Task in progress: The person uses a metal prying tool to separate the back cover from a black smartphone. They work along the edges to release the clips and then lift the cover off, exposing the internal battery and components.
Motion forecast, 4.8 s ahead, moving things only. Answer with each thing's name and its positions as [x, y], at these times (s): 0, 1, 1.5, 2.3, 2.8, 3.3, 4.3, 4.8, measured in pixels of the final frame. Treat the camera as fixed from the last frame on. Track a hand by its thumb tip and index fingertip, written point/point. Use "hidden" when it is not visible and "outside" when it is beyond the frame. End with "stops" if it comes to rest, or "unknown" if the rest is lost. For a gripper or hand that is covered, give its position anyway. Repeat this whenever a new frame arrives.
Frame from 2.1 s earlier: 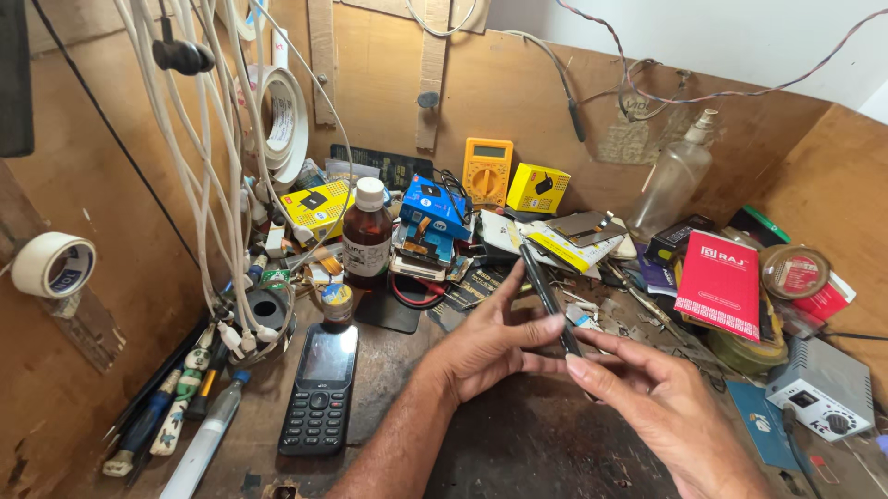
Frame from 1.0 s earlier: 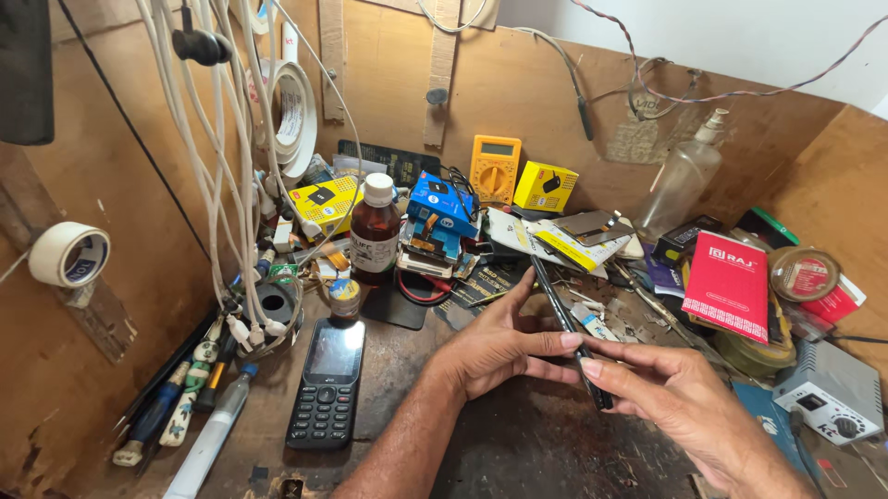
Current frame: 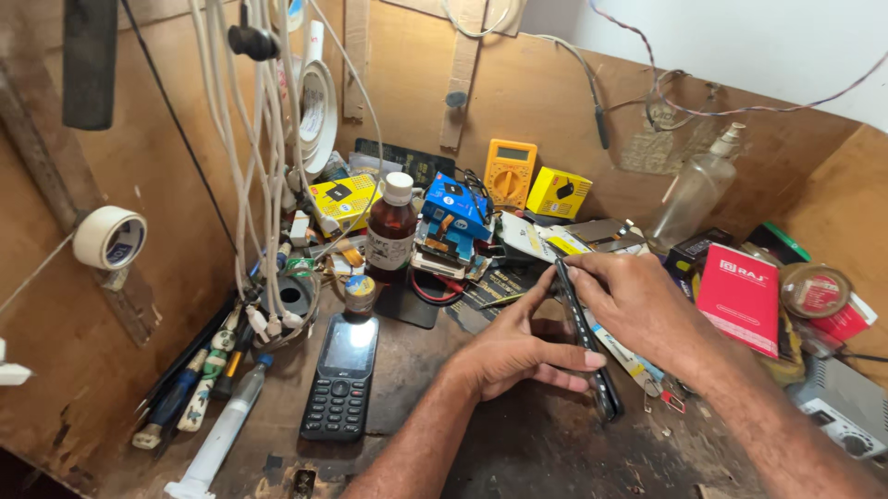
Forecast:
black smartphone body: [584, 337] [589, 339] [590, 340] [589, 343] [586, 342] [578, 331] [545, 339] [543, 335]
black phone back cover: [588, 337] [595, 339] [595, 340] [594, 343] [592, 341] [584, 329] [551, 334] [549, 330]
left hand: [589, 367]/[566, 270] [597, 364]/[550, 276] [598, 364]/[551, 275] [596, 367]/[559, 274] [594, 367]/[558, 272] [576, 350]/[567, 265] [513, 279]/[566, 294] [505, 280]/[567, 299]
right hand: [576, 274]/[571, 261] [572, 272]/[576, 267] [575, 275]/[572, 262] [569, 276]/[572, 272] [565, 268]/[564, 256] [595, 376]/[608, 362] [522, 394]/[578, 340] [527, 392]/[573, 336]

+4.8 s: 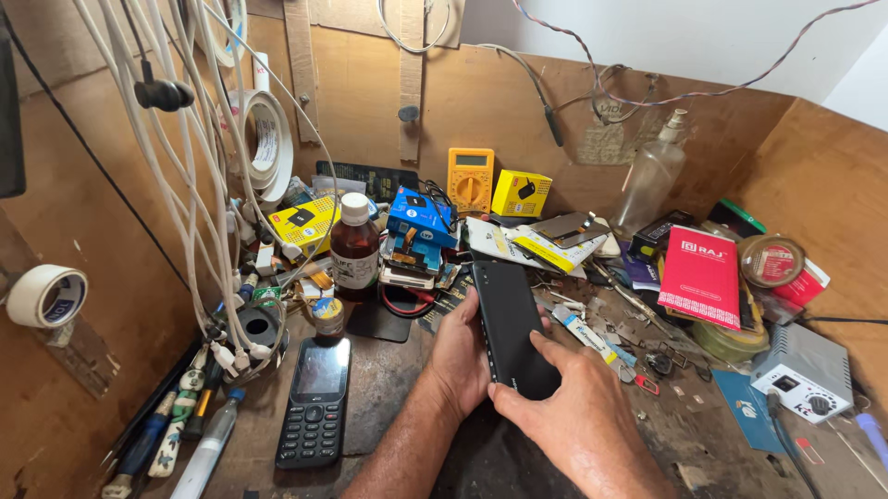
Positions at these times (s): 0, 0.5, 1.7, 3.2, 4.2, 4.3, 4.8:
black smartphone body: [509, 334] [499, 348] [519, 337] [518, 340] [513, 349] [512, 350] [507, 359]
black phone back cover: [515, 328] [525, 318] [587, 323] [615, 333] [611, 344] [611, 346] [596, 344]
left hand: [470, 284]/[530, 295] [470, 285]/[521, 291] [474, 285]/[531, 300] [476, 287]/[529, 299] [471, 297]/[485, 300] [472, 300]/[483, 302] [465, 317]/[463, 318]
right hand: [496, 392]/[537, 331] [512, 372]/[554, 320] [641, 359]/[588, 354] [686, 363]/[605, 353] [683, 371]/[602, 365] [683, 372]/[601, 367] [668, 369]/[591, 360]

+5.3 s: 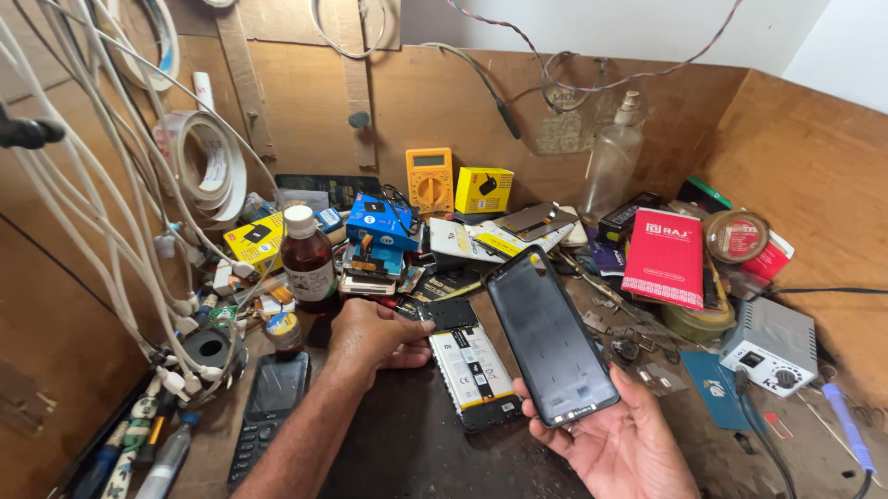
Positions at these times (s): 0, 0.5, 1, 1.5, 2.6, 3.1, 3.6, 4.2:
black phone back cover: [549, 335] [556, 332] [568, 332] [524, 296] [474, 293] [481, 300] [485, 302] [485, 306]
left hand: [429, 326]/[420, 332] [399, 270]/[430, 291] [393, 250]/[473, 271] [451, 287]/[481, 286] [429, 274]/[460, 266] [434, 280]/[469, 278] [439, 280]/[477, 280] [438, 274]/[477, 274]
right hand: [620, 366]/[550, 356] [631, 362]/[556, 348] [641, 358]/[563, 347] [596, 311]/[516, 322] [511, 364]/[500, 350] [490, 358]/[489, 339] [483, 355]/[485, 339] [522, 368]/[525, 357]

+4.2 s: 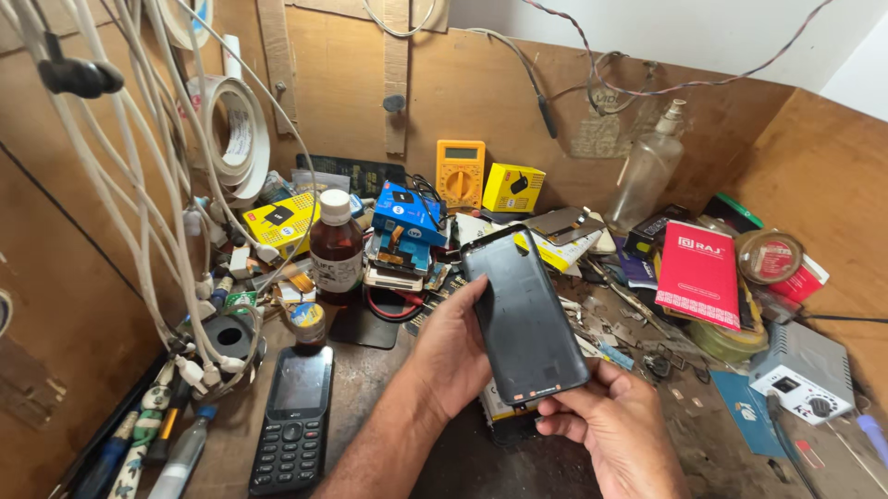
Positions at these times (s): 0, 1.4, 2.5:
black phone back cover: [524, 315] [472, 309] [500, 344]
left hand: [481, 278]/[521, 280] [442, 277]/[457, 288] [475, 307]/[474, 309]
right hand: [559, 382]/[560, 370] [551, 370]/[561, 385] [545, 343]/[544, 339]

